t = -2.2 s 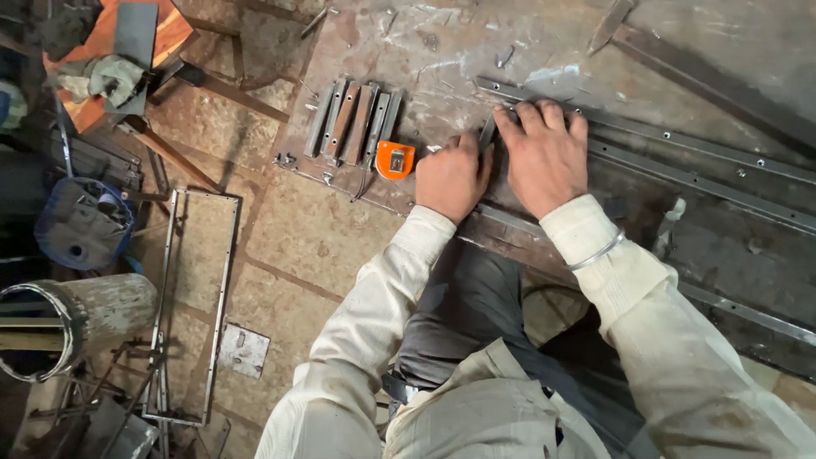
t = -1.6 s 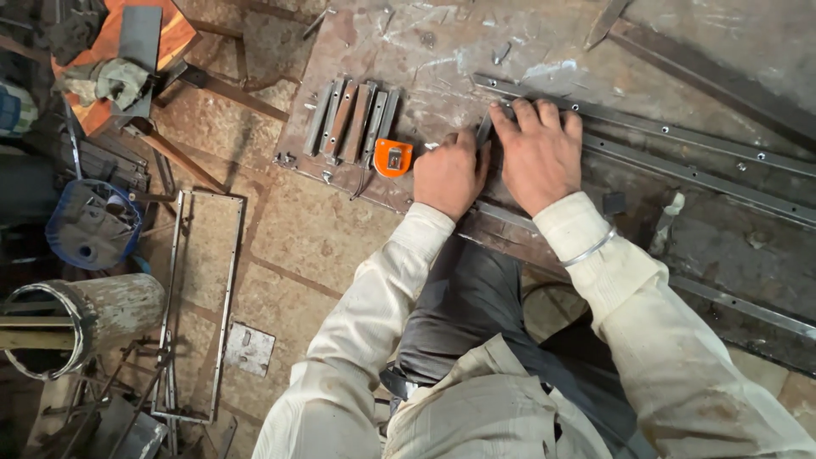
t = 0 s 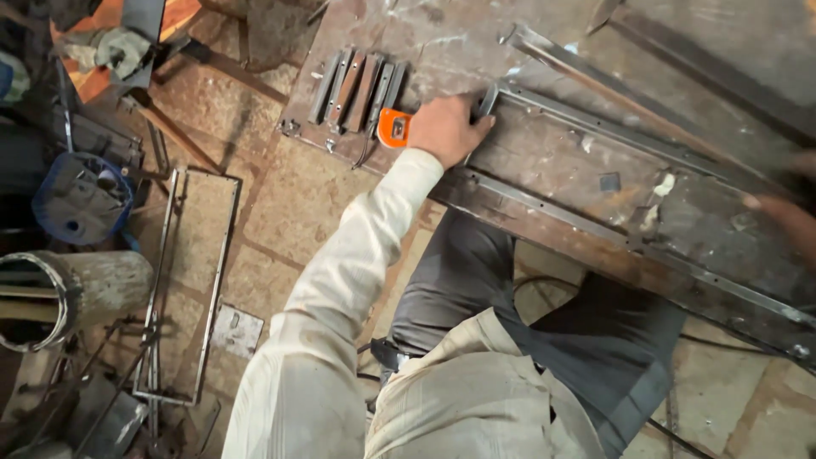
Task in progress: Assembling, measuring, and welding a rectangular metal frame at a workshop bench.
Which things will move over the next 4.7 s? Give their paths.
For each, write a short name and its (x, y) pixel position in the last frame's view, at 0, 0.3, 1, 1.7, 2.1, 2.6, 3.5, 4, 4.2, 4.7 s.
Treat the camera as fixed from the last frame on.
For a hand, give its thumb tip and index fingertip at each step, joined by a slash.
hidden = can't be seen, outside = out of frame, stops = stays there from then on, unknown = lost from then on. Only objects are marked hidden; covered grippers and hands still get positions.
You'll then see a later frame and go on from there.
long drilled metal bar: hidden (667, 222) (623, 240) (615, 253) (625, 274) (614, 270) (624, 260) (620, 261) stops
short metal bar: (481, 121) (488, 122) (490, 128) (479, 127) (473, 130) (470, 125) (521, 135) stops
short metal bar: hidden hidden hidden outside outside outside (804, 313) (795, 307) stops
left hand: (490, 119)/(482, 94) (503, 123)/(494, 95) (504, 124)/(486, 110) (490, 124)/(480, 99) (480, 126)/(456, 112) (478, 121)/(451, 110) (671, 316)/(684, 286) (664, 299)/(666, 284) (667, 300)/(668, 285) (661, 298)/(661, 284)

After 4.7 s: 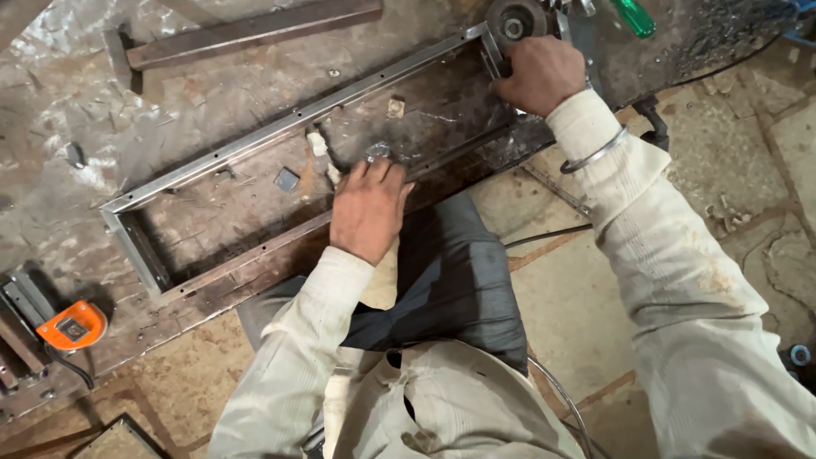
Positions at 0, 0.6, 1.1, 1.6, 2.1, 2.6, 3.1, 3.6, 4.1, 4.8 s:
long drilled metal bar: (351, 208) (352, 212) (366, 202) stops
short metal bar: (498, 66) (502, 72) (499, 65) (505, 62) (502, 71) (500, 70) (505, 70) (505, 65) (514, 57) (522, 54)
left hand: (412, 188)/(400, 179) (412, 189)/(402, 169) (405, 168)/(378, 151) (471, 145)/(447, 121) (458, 164)/(461, 155) (456, 164)/(459, 152) (454, 166)/(458, 151) (456, 168)/(460, 147) (469, 158)/(472, 136) (433, 123)/(413, 85)
right hand: (498, 85)/(513, 66) (495, 94)/(517, 80) (491, 87)/(513, 80) (501, 80)/(525, 75) (498, 92)/(519, 83) (498, 87)/(517, 79) (502, 86)/(523, 76) (499, 81)/(521, 79) (498, 66)/(522, 76) (504, 60)/(536, 54)

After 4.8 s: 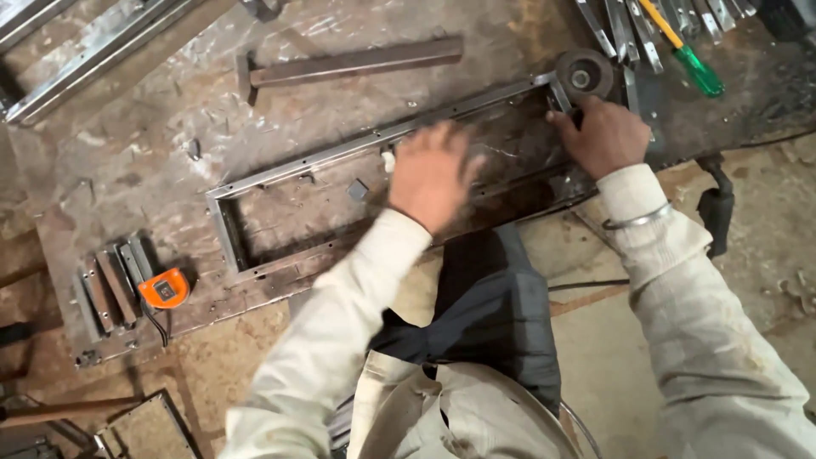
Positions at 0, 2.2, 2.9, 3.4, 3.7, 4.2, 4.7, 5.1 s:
long drilled metal bar: (414, 219) (414, 219) (414, 219) (406, 236) (407, 239) (398, 248) (392, 263) (392, 263)
short metal bar: (226, 235) (226, 235) (221, 259) (223, 262) (223, 264) (218, 271) (205, 280) (207, 279)
left hand: (480, 162)/(467, 129) (127, 380)/(125, 365) (197, 282)/(192, 290) (202, 282)/(199, 287) (205, 280)/(200, 286) (203, 284)/(199, 288) (194, 288)/(192, 291) (202, 281)/(197, 289)

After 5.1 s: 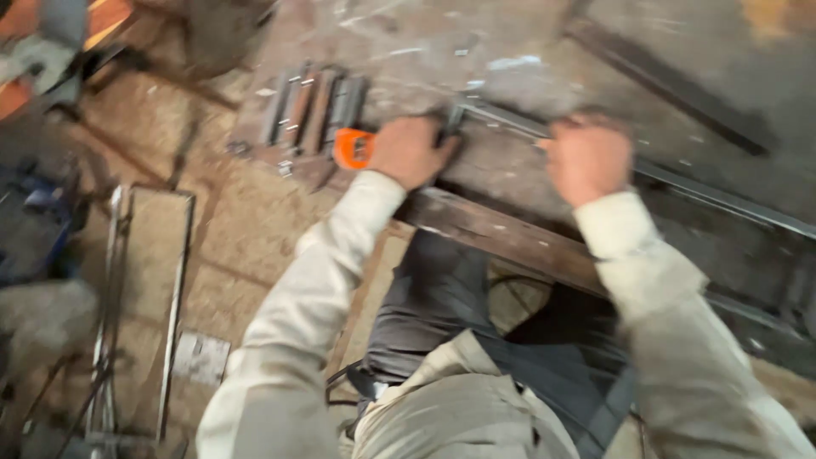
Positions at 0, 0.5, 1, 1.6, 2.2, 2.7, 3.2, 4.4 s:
long drilled metal bar: (593, 252) (593, 252) (575, 256) (595, 258) (619, 249) stops
long drilled metal bar: (637, 168) (618, 176) (618, 176) (618, 176) (618, 176) (618, 176) (618, 176) (631, 139)
short metal bar: (444, 140) (461, 138) stops
short metal bar: hidden outside (771, 284) (767, 281) outside outside outside hidden
left hand: (456, 140)/(430, 139) (614, 223)/(594, 196) (687, 308)/(695, 302) (688, 306)/(693, 301) (786, 294)/(787, 228) (779, 283)/(793, 223) (782, 288)/(790, 223) (471, 134)/(447, 131)
right hand: (539, 145)/(555, 139) (718, 278)/(741, 276) (743, 292)/(759, 295) (740, 290)/(755, 294) outside outside outside (495, 125)/(468, 85)

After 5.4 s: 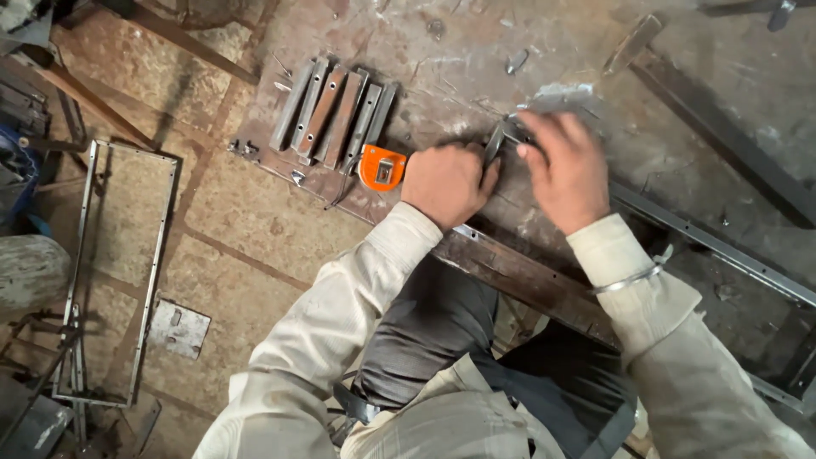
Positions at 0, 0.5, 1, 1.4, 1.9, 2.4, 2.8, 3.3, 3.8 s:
short metal bar: (485, 166) (482, 168) (478, 171) (475, 166) (472, 162) (472, 161) (474, 166) (467, 166) (482, 174)
metal-handled hammer: (708, 128) (708, 128) (706, 126) (653, 147) (577, 178) (572, 179) (572, 189) (663, 140) (688, 157)
left hand: (498, 166)/(470, 170) (497, 166)/(469, 168) (494, 157)/(466, 167) (490, 156)/(467, 158) (488, 151)/(465, 160) (488, 152)/(465, 159) (489, 154)/(466, 160) (466, 153)/(483, 106) (468, 167)/(483, 125)
right hand: (521, 150)/(526, 131) (527, 162)/(503, 125) (636, 102)/(693, 55) (624, 147)/(638, 114) (558, 178)/(553, 139) (560, 184)/(558, 144) (560, 192)/(559, 155) (626, 133)/(650, 98) (657, 297)/(699, 273)

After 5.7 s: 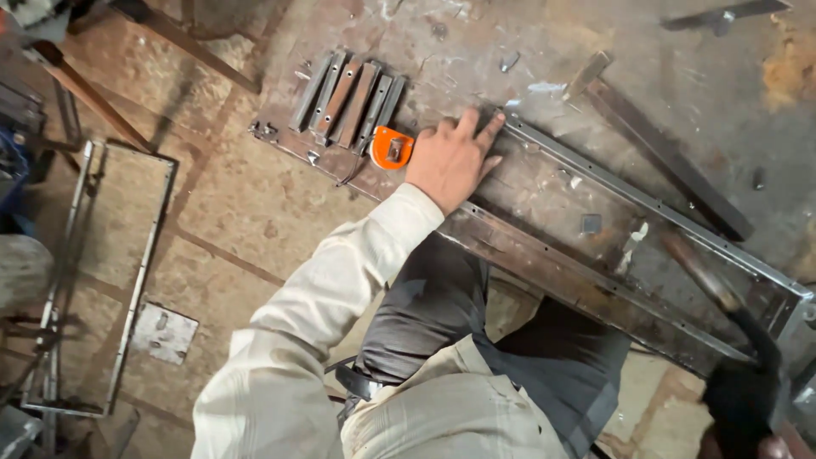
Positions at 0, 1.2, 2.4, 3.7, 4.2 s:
black welding torch: hidden (572, 220) (594, 202) (618, 269) (573, 272)
left hand: (497, 159)/(499, 115) (473, 171)/(460, 174) (472, 184)/(463, 175) (446, 233)/(454, 191) (443, 233)/(456, 192)

